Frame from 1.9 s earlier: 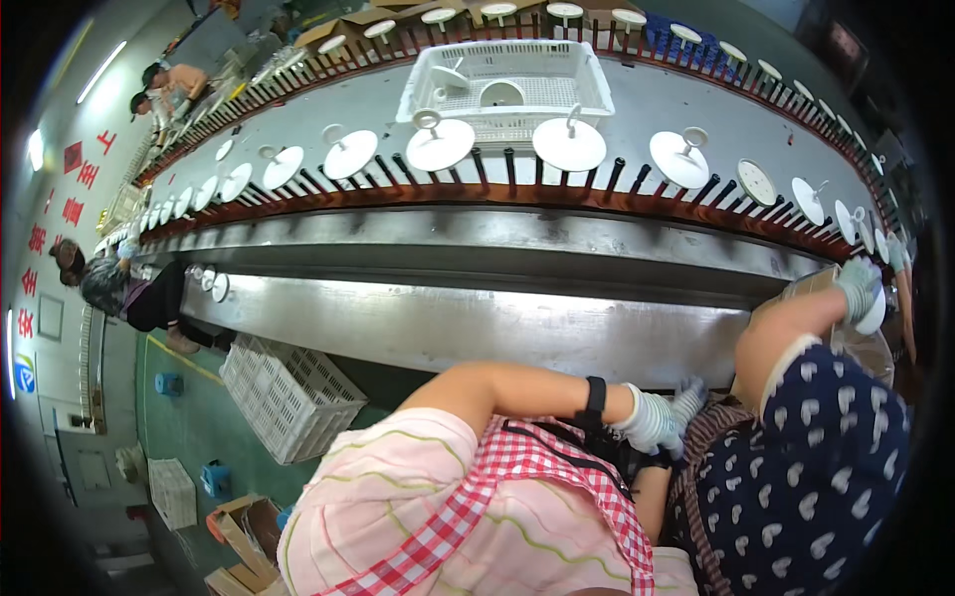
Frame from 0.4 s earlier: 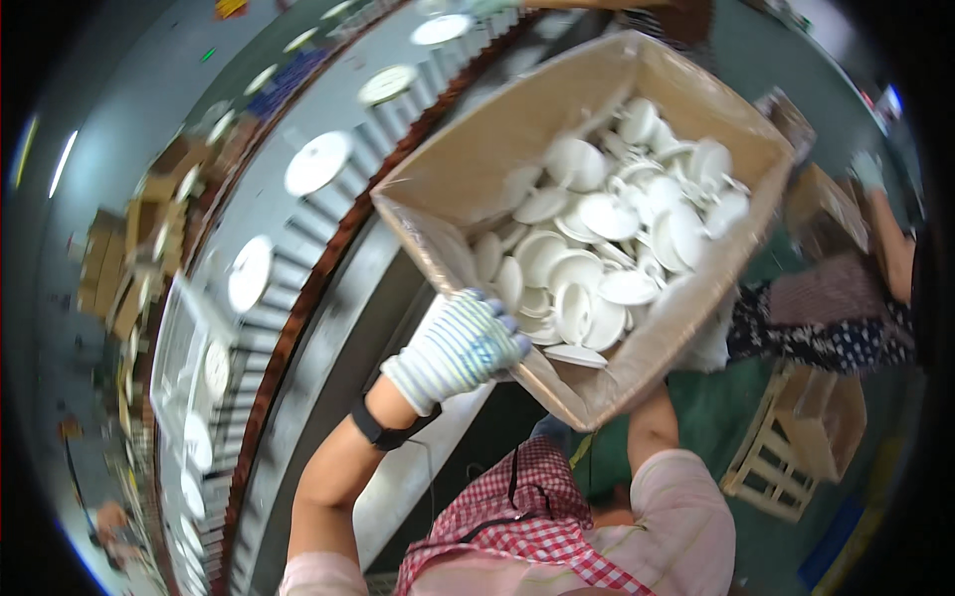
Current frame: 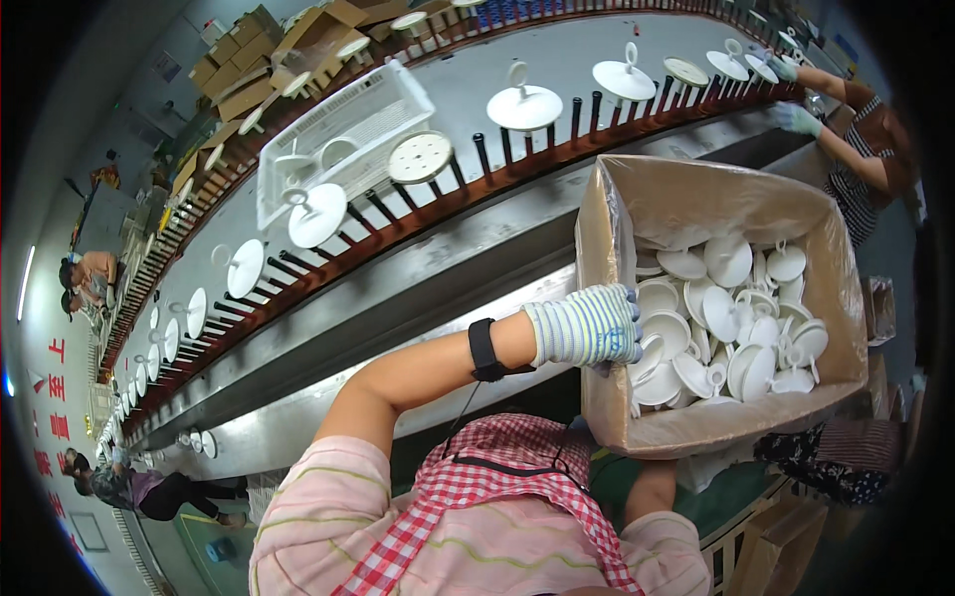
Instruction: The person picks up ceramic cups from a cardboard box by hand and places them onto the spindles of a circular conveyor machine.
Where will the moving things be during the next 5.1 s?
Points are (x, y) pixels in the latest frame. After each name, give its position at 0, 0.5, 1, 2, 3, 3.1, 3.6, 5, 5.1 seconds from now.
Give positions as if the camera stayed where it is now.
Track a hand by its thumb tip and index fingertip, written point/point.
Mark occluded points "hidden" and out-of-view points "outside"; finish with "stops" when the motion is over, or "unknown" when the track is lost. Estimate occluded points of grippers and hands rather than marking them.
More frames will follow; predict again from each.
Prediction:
plastic-lined cardboard box: (719, 305) (675, 319) (636, 277) (697, 290) stops
white ceramic lid with ring handle: hidden hidden (671, 244) (523, 356) (295, 259) (294, 259) (253, 294) (190, 336) (190, 336)
white ceramic lid with ring handle: hidden hidden hidden hidden hidden hidden hidden (751, 220) (749, 201)
left hand: (609, 359)/(618, 348) (532, 282)/(533, 280) (633, 273)/(633, 268) (525, 415)/(536, 393) (314, 229)/(300, 232) (307, 241)/(291, 239) (249, 278)/(243, 260) (378, 312)/(378, 299) (375, 300)/(376, 287)
right hand: (690, 369)/(677, 355) (637, 373)/(620, 360) (590, 384)/(571, 376) (477, 391)/(489, 341) (313, 221)/(315, 208) (303, 226)/(310, 213) (253, 280)/(257, 262) (761, 216)/(762, 212) (759, 201)/(760, 197)

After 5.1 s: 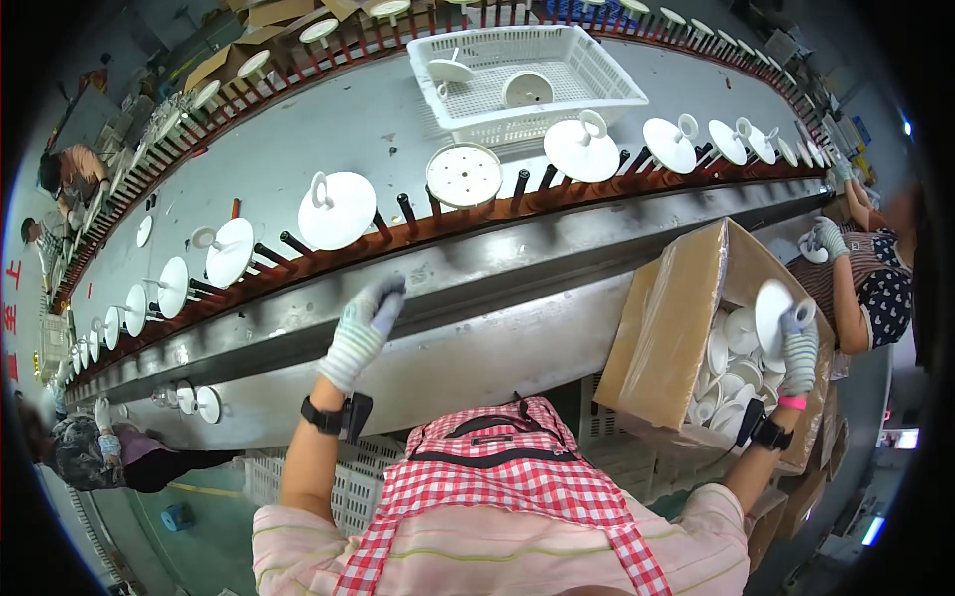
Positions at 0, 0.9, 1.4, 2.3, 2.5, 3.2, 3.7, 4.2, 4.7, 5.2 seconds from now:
white ceramic lid with ring handle: (776, 316) (400, 212) (259, 201) (200, 229) stops
white ceramic lid with ring handle: hidden hidden hidden (801, 234) (733, 137) (640, 123) (585, 149) (247, 258) stops
left hand: (393, 292)/(396, 276) (368, 169)/(361, 180) (245, 209)/(230, 194) (403, 263)/(405, 244) (503, 247)/(510, 236) (606, 119)/(600, 113) (561, 143)/(552, 132) (465, 165)/(459, 141) (430, 333)/(426, 309) (469, 262)/(473, 246)
right hand: (773, 305)/(774, 300) (372, 165)/(385, 167) (508, 206)/(517, 180) (768, 248)/(759, 247) (689, 127)/(689, 132) (618, 123)/(618, 125) (562, 123)/(570, 131) (660, 227)/(663, 222) (690, 319)/(693, 315) (706, 226)/(692, 217)

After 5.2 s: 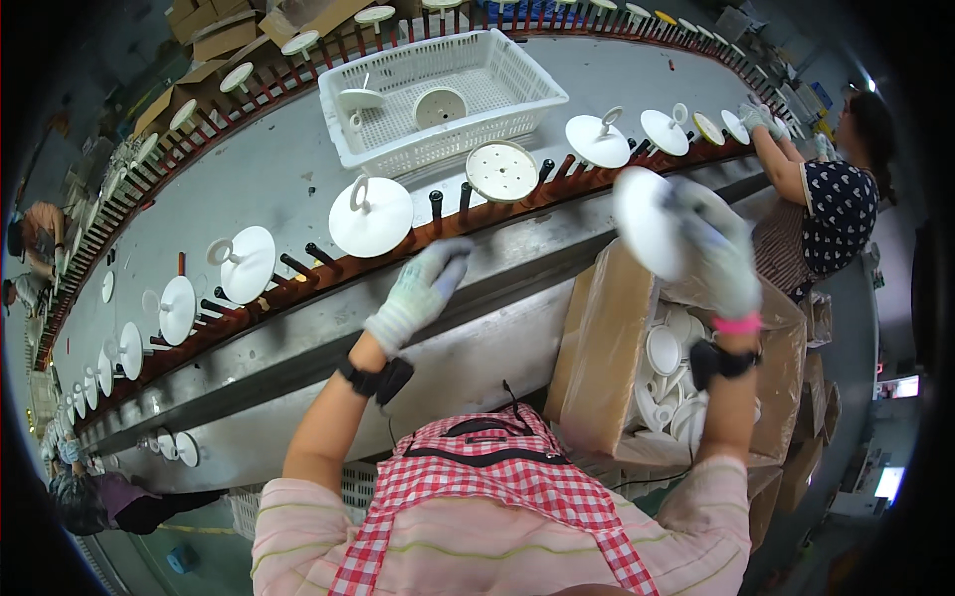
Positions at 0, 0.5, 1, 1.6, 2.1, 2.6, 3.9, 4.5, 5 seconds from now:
white ceramic lid with ring handle: (651, 223) (369, 220) (380, 210) (195, 249) stops
white ceramic lid with ring handle: hidden hidden hidden hidden (691, 288) (614, 199) (380, 172) (229, 239) (229, 239)
left hand: (459, 260)/(463, 245) (402, 145)/(399, 153) (371, 174)/(359, 179) (297, 288)/(281, 268) (461, 280)/(465, 265) (553, 200)/(556, 191) (354, 173)/(345, 163) (357, 301)/(357, 283) (558, 298)/(565, 258)
right hand: (687, 215)/(674, 207) (430, 177)/(425, 160) (379, 165)/(399, 165) (644, 273)/(653, 280) (688, 281)/(687, 288) (569, 241)/(572, 191) (395, 171)/(402, 158) (616, 296)/(620, 288) (708, 287)/(708, 274)

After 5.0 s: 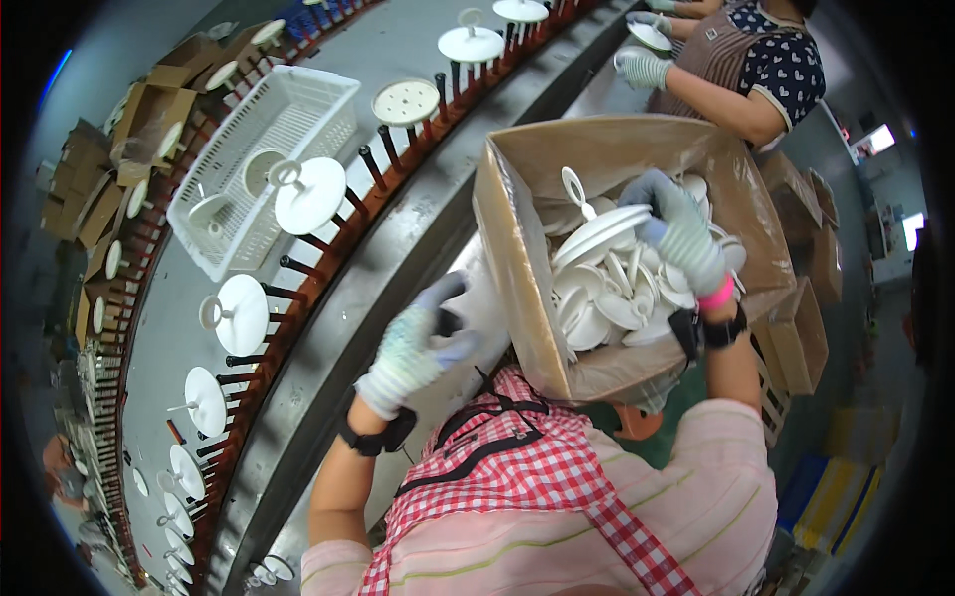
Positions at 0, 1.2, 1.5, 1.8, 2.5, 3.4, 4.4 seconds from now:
white ceramic lid with ring handle: (600, 234) (366, 185) (348, 225) (283, 273) (197, 560) stops
white ceramic lid with ring handle: hidden hidden hidden hidden hidden (564, 238) (359, 204)
left hand: (468, 332)/(458, 282) (338, 158)/(332, 155) (334, 200)/(327, 198) (272, 242)/(263, 230) (379, 411)/(356, 398) (518, 250)/(506, 219) (331, 158)/(328, 169)
right hand: (633, 214)/(627, 198) (369, 164)/(360, 140) (317, 195)/(325, 185) (267, 217)/(279, 215) (577, 210)/(577, 202) (585, 200)/(560, 189) (360, 170)/(355, 151)

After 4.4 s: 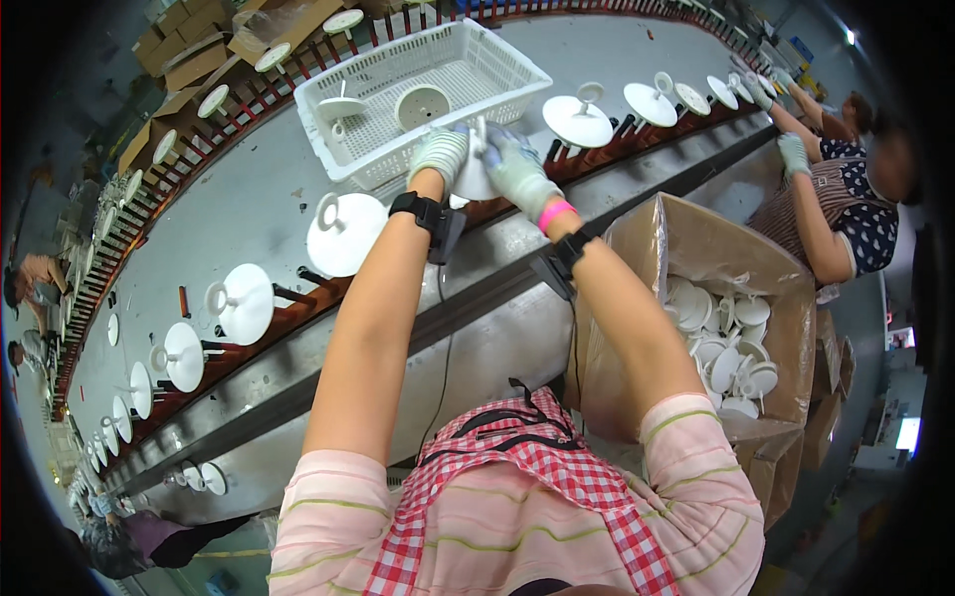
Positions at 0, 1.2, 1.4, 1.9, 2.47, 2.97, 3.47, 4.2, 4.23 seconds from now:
white ceramic lid with ring handle: (476, 168) (166, 390) stops
white ceramic lid with ring handle: hidden hidden hidden (691, 314) (533, 165) (484, 172) (434, 197) (287, 219) (287, 219)
left hand: (460, 116)/(449, 125) (278, 264)/(294, 284) (338, 304)/(338, 299) (525, 342)/(528, 302) (493, 220)/(492, 203) (461, 125)/(461, 139) (405, 151)/(392, 162) (361, 374)/(351, 357) (367, 369)/(358, 350)
right hand: (484, 141)/(485, 122) (651, 287)/(653, 285) (636, 290)/(636, 285) (727, 302)/(708, 295) (531, 156)/(536, 138) (494, 163)/(498, 144) (420, 162)/(429, 149) (670, 298)/(671, 297) (661, 297)/(661, 292)

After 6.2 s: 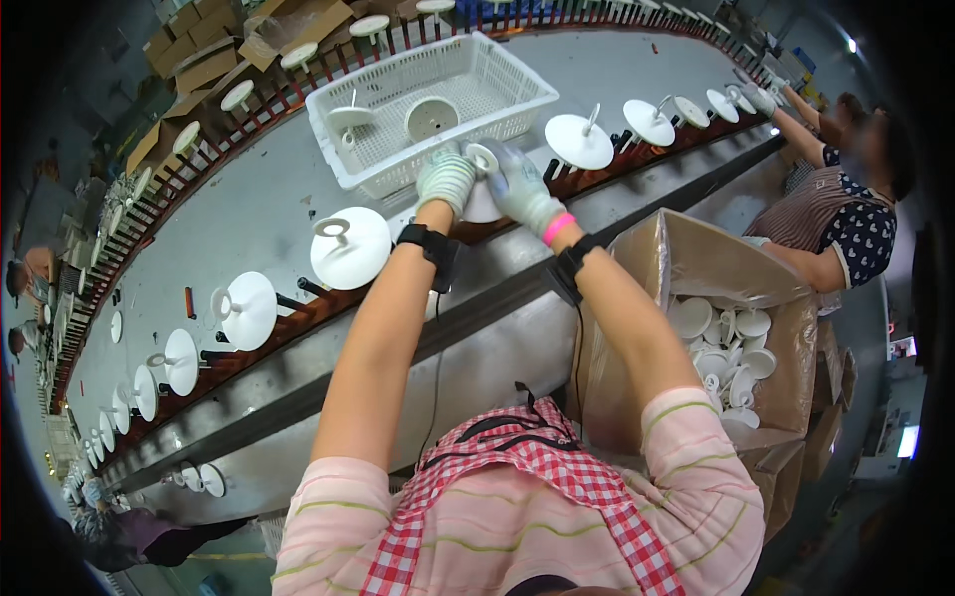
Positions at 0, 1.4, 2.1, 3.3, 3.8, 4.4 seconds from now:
white ceramic lid with ring handle: (480, 189) (274, 254) stops
white ceramic lid with ring handle: hidden hidden (623, 134) (447, 180) (355, 177) (355, 177)
left hand: (469, 148)/(452, 141) (361, 363)/(353, 339) (527, 293)/(528, 278) (444, 148)/(437, 148) (367, 285)/(360, 266) (591, 311)/(591, 273)
right hand: (477, 162)/(473, 139) (634, 276)/(635, 272) (641, 130)/(635, 115) (441, 125)/(453, 127) (679, 260)/(679, 267) (718, 278)/(716, 271)

